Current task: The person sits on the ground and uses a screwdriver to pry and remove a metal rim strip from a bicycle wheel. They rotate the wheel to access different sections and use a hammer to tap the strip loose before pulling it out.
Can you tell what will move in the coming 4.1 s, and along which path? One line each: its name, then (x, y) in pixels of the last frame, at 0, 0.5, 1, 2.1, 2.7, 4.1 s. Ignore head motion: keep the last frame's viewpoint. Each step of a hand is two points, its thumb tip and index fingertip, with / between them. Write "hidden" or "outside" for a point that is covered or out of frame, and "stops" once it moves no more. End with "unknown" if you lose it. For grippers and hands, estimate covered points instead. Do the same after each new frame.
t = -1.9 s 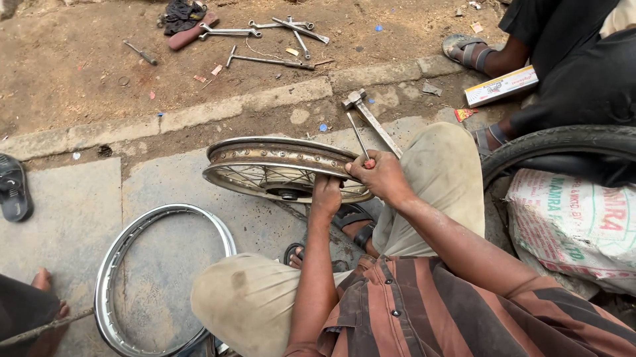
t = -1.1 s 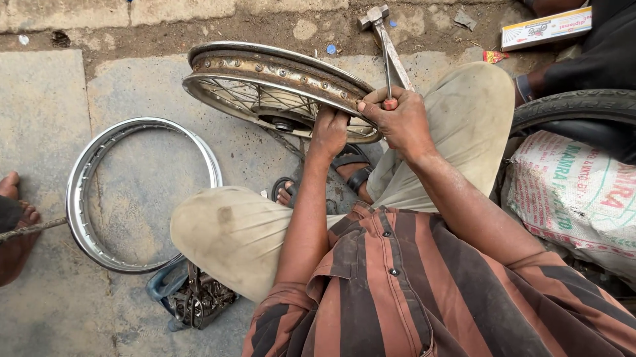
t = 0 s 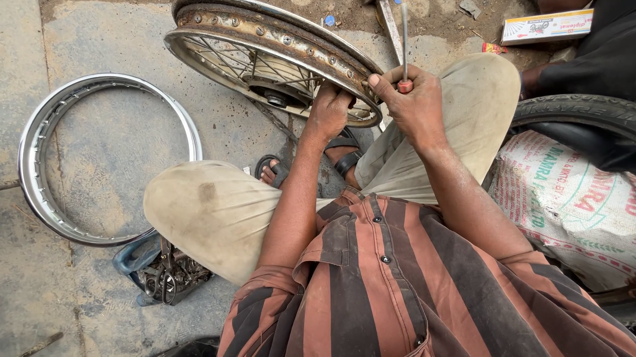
rusty spoked wheel: (273, 61) (272, 63) (269, 61) (277, 66) (286, 69) (261, 39)
red-handled screwdriver: (404, 61) (396, 61) (428, 52) (356, 127) (346, 121) (369, 115)
left hand: (350, 87)/(356, 89) (346, 83)/(353, 88) (307, 83)/(322, 74) (275, 59)/(288, 44) (281, 66)/(300, 53) (299, 83)/(311, 74)
right hand: (371, 84)/(377, 89) (372, 83)/(376, 84) (411, 65)/(422, 33) (368, 136)/(359, 123) (357, 121)/(344, 117) (381, 125)/(376, 107)

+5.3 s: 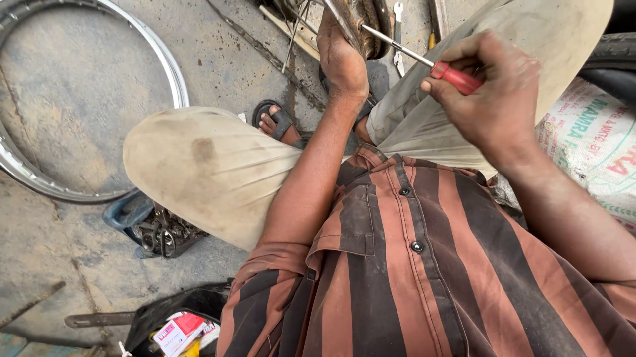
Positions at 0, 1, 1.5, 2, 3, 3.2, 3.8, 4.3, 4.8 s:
rusty spoked wheel: (338, 12) (336, 6) outside outside outside outside outside outside outside
red-handled screwdriver: (429, 64) (430, 55) outside (392, 25) outside outside outside outside outside
left hand: (337, 23)/(348, 2) (336, 17)/outside outside (345, 16)/(347, 10) outside outside outside outside (466, 245)/(483, 182)
right hand: (427, 78)/(452, 63) (431, 66)/(453, 35) (408, 27)/(422, 0) (378, 38)/(382, 30) outside outside outside outside outside

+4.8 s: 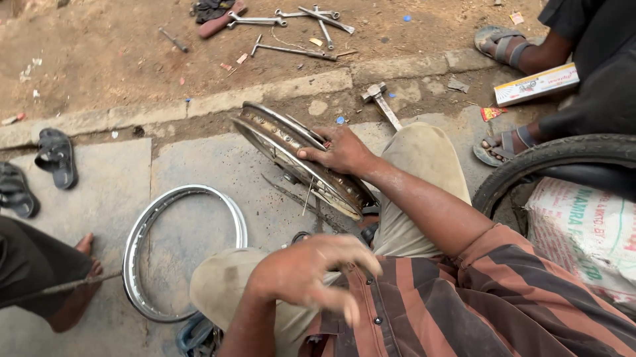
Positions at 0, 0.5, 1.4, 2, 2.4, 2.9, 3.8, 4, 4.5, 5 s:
rusty spoked wheel: (301, 162) (291, 169) (299, 159) (291, 158) (300, 162) (292, 156) (293, 149) (296, 155) stops
red-handled screwdriver: (313, 135) (294, 138) (312, 135) (304, 118) (322, 104) (370, 83) (317, 88) (306, 99) (319, 135) (310, 139)
left hand: (349, 314)/(369, 271) (221, 120)/(228, 115) (319, 171)/(323, 172) (315, 169)/(319, 160) (319, 171)/(322, 166) (316, 172)/(322, 172) (318, 167)/(320, 155) (315, 167)/(322, 166) (317, 167)/(317, 156) (261, 152)/(118, 104)
right hand: (298, 157)/(309, 136) (282, 164)/(289, 143) (296, 155)/(305, 138) (289, 140)/(303, 118) (302, 142)/(317, 84) (329, 62)/(355, 70) (300, 143)/(265, 77) (298, 147)/(291, 97) (305, 153)/(312, 145) (295, 156)/(304, 146)

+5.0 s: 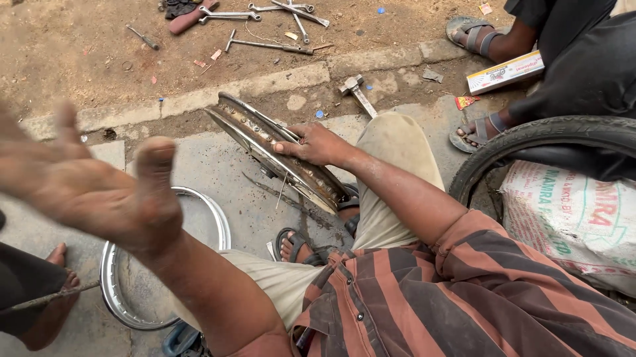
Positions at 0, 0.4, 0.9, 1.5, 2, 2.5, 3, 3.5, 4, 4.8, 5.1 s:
rusty spoked wheel: (281, 154) (278, 158) (280, 143) (253, 135) (272, 158) (275, 156) (260, 152) (261, 148) (262, 152) (279, 150) (273, 152)
red-handled screwdriver: (290, 134) (286, 138) (289, 125) (230, 108) (269, 120) (277, 130) (271, 119) (270, 113) (266, 112) (285, 110) (326, 111)
left hand: (229, 158)/(58, 124) (268, 140)/(109, 103) (296, 167)/(296, 159) (285, 160)/(292, 150) (284, 154)/(283, 142) (291, 158)/(288, 144) (283, 157)/(270, 151) (287, 161)/(268, 148) (285, 151)/(270, 143) (296, 158)/(276, 140) (282, 158)/(266, 140)
right hand: (275, 153)/(285, 141) (279, 152)/(285, 146) (281, 145)/(285, 140) (224, 186)/(208, 60) (261, 138)/(277, 118) (268, 146)/(277, 139) (269, 129)/(281, 134) (273, 126)/(288, 133) (268, 124)/(282, 132) (282, 120)/(294, 131) (310, 108)/(308, 97)

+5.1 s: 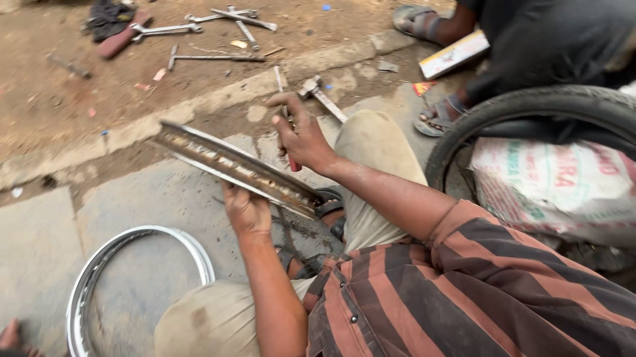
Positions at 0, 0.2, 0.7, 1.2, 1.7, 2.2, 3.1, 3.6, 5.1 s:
red-handled screwdriver: (288, 124) (302, 139) (324, 146) (311, 147) (316, 168) (311, 150) (300, 128) (323, 115) (307, 136)
right hand: (271, 122)/(267, 112) (301, 122)/(283, 118) (307, 170)/(305, 161) (316, 157)/(315, 149) (322, 178)/(322, 165) (318, 156)/(314, 150) (299, 138)/(302, 143) (327, 131)/(318, 105) (321, 140)/(312, 132)

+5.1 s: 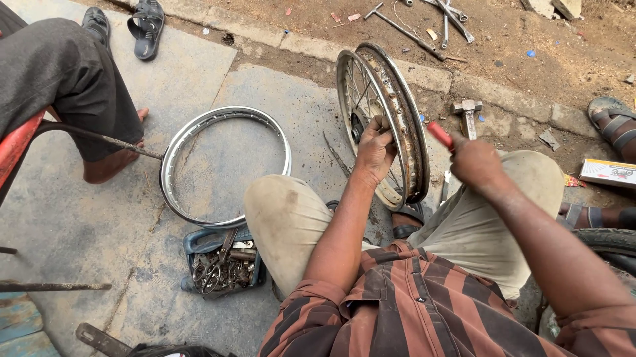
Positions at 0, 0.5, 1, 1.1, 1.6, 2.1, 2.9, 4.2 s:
red-handled screwdriver: (450, 145) (442, 152) (435, 162) (434, 161) (443, 149) (453, 139) (427, 168) (424, 181)
left hand: (397, 129)/(387, 123) (396, 128)/(386, 122) (396, 126)/(385, 122) (395, 126)/(385, 122) (394, 127)/(385, 122) (395, 128)/(385, 123) (394, 129)/(384, 123) (384, 153)/(384, 129)
right hand: (459, 156)/(456, 145) (449, 161)/(445, 152) (442, 166)/(435, 160) (439, 165)/(432, 157) (448, 158)/(442, 149) (460, 151)/(454, 142) (441, 170)/(434, 163) (603, 278)/(525, 259)

